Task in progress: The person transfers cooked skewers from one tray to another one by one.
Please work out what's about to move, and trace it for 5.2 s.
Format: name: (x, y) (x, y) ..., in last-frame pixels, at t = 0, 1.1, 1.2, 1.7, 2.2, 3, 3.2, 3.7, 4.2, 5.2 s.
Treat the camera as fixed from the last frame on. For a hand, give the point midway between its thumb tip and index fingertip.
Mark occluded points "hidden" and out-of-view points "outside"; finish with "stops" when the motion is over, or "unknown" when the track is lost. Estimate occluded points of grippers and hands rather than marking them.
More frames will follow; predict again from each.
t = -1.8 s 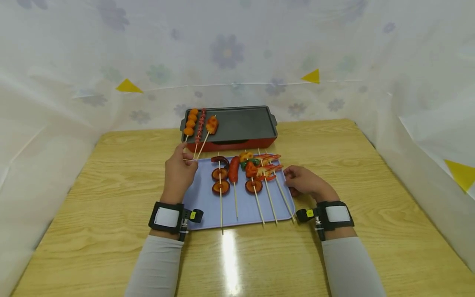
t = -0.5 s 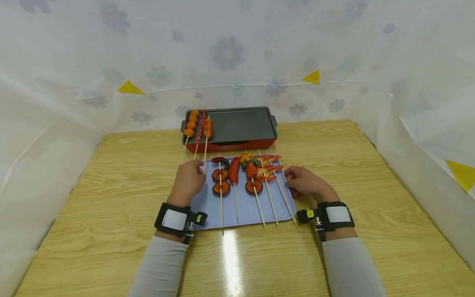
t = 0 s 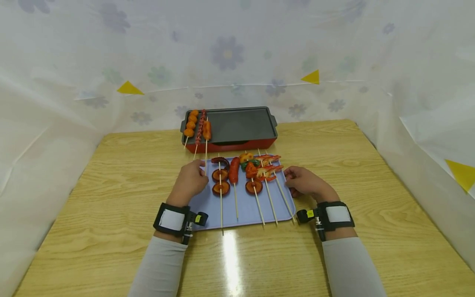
orange chicken wing skewer: (207, 130) (210, 136) (210, 137) (208, 135) (208, 129) (205, 118) (201, 115) (200, 114) (201, 123) (213, 152)
left hand: (207, 172) (209, 181) (209, 181) (209, 178) (209, 173) (209, 159) (209, 156) (208, 157) (204, 161) (208, 187)

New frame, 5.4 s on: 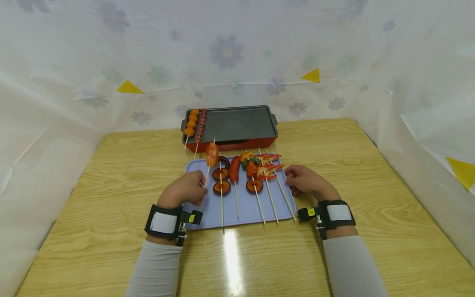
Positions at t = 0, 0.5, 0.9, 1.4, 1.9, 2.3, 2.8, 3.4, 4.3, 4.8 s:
orange chicken wing skewer: (212, 155) (205, 161) (205, 164) stops
left hand: (205, 191) (199, 195) (199, 198) (202, 199) (204, 199) (205, 198) (206, 166) (206, 151) (199, 146) (195, 151)

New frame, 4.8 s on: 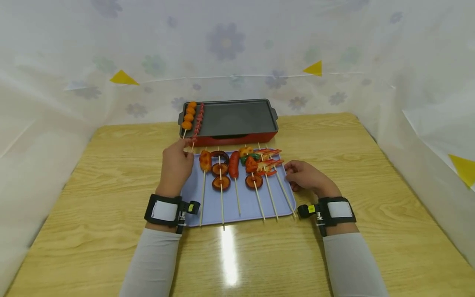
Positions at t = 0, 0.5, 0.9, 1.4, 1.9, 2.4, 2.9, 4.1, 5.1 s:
skewer of small red meat pieces: (198, 123) (197, 122) (197, 121) (197, 117) (190, 120) (197, 120) (194, 128) (192, 156) (194, 169)
left hand: (193, 146) (193, 154) (196, 155) (196, 156) (194, 157) (196, 159) (195, 167) (192, 192) (192, 208)

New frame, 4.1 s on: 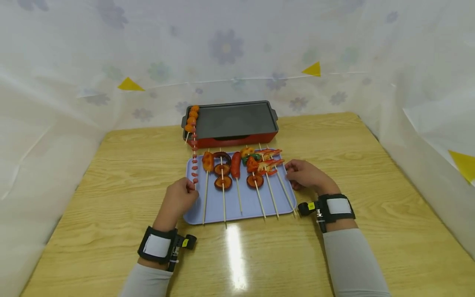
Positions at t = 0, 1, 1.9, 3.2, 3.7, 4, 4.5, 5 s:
skewer of small red meat pieces: (194, 157) (197, 169) (196, 175) (200, 178) stops
left hand: (195, 192) (195, 207) (192, 213) (201, 210) (207, 185) (206, 185) (196, 179) (193, 159)

